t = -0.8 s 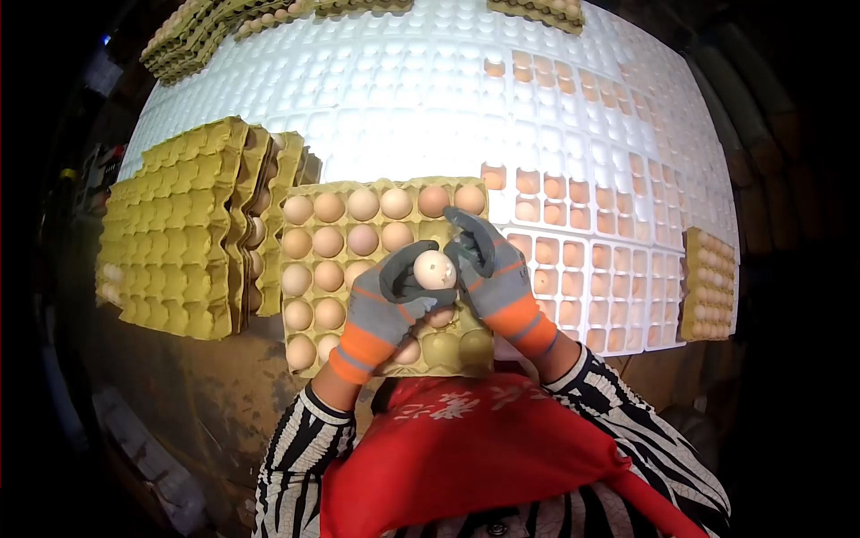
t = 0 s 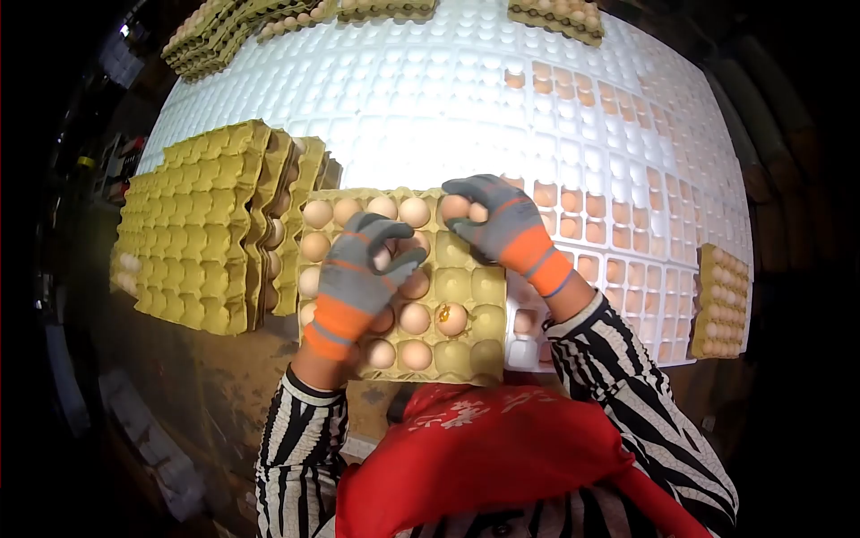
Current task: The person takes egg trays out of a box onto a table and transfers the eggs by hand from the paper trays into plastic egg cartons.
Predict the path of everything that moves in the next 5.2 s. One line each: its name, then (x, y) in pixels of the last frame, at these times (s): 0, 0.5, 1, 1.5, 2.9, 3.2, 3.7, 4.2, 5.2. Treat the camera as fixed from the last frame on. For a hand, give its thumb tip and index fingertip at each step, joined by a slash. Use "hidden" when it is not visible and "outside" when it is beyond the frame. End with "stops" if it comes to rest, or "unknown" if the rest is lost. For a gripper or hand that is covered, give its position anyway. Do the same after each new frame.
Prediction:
handful of brown eggs: (396, 252) (376, 248) (638, 191) hidden hidden hidden hidden hidden hidden
handful of brown eggs: (461, 208) (610, 214) (679, 222) (663, 195) hidden hidden hidden hidden hidden
handful of brown eggs: hidden hidden hidden hidden (319, 353) (308, 343) (289, 326) hidden hidden
handful of brown eggs: hidden hidden hidden hidden (474, 328) (408, 284) (366, 235) (577, 215) (682, 146)
left hand: (415, 253)/(406, 224) (384, 255)/(371, 232) (645, 194)/(636, 170) (634, 169)/(642, 154) (315, 365)/(306, 331) (377, 339)/(384, 317) (284, 316)/(296, 280) (383, 211)/(381, 198) (598, 97)/(598, 85)
right hand: (454, 221)/(449, 176) (417, 226)/(417, 198) (669, 227)/(679, 215) (660, 184)/(653, 175) (485, 320)/(466, 302) (411, 301)/(404, 272) (391, 259)/(365, 242) (582, 226)/(574, 203) (683, 138)/(682, 130)

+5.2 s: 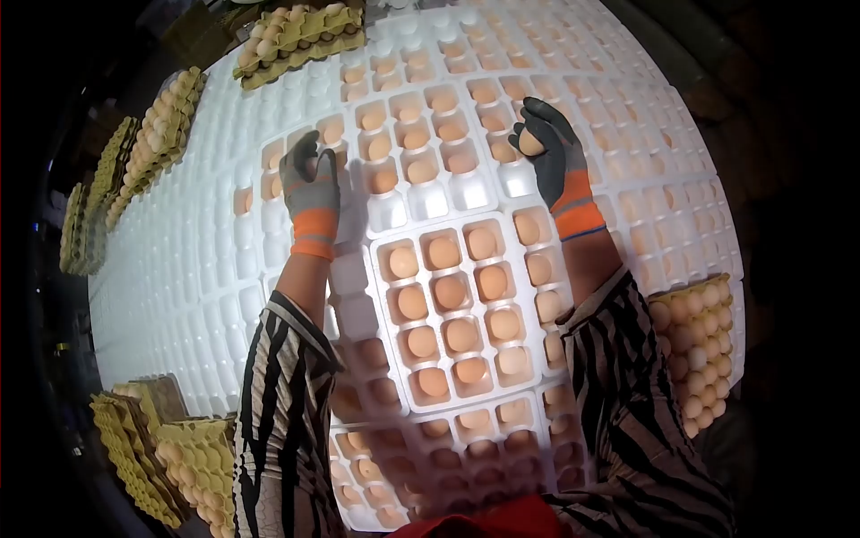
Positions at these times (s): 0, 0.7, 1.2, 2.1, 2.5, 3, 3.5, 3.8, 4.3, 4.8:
handful of brown eggs: (217, 530) (217, 530) (217, 530) (217, 528) (206, 532) (209, 506) (179, 509) (159, 490) (193, 488) hidden
handful of brown eggs: (202, 482) (202, 482) (202, 482) (206, 485) (178, 473) (168, 444) (170, 453) (231, 477) (373, 460) (360, 479)
left hand: (333, 156)/(326, 135) (130, 486)/(121, 462) outside outside/(199, 537) outside/(192, 534) (204, 521)/(190, 511) (183, 523)/(161, 507) (173, 506)/(165, 499) (192, 509)/(178, 483) (193, 506)/(177, 484)
right hand: (524, 125)/(524, 106) (315, 280)/(305, 254) (349, 158)/(363, 140) (196, 509)/(188, 493) (161, 497)/(160, 485) (157, 480)/(145, 449) (156, 486)/(159, 467) (208, 513)/(202, 486) (348, 504)/(332, 477) (347, 512)/(330, 485)

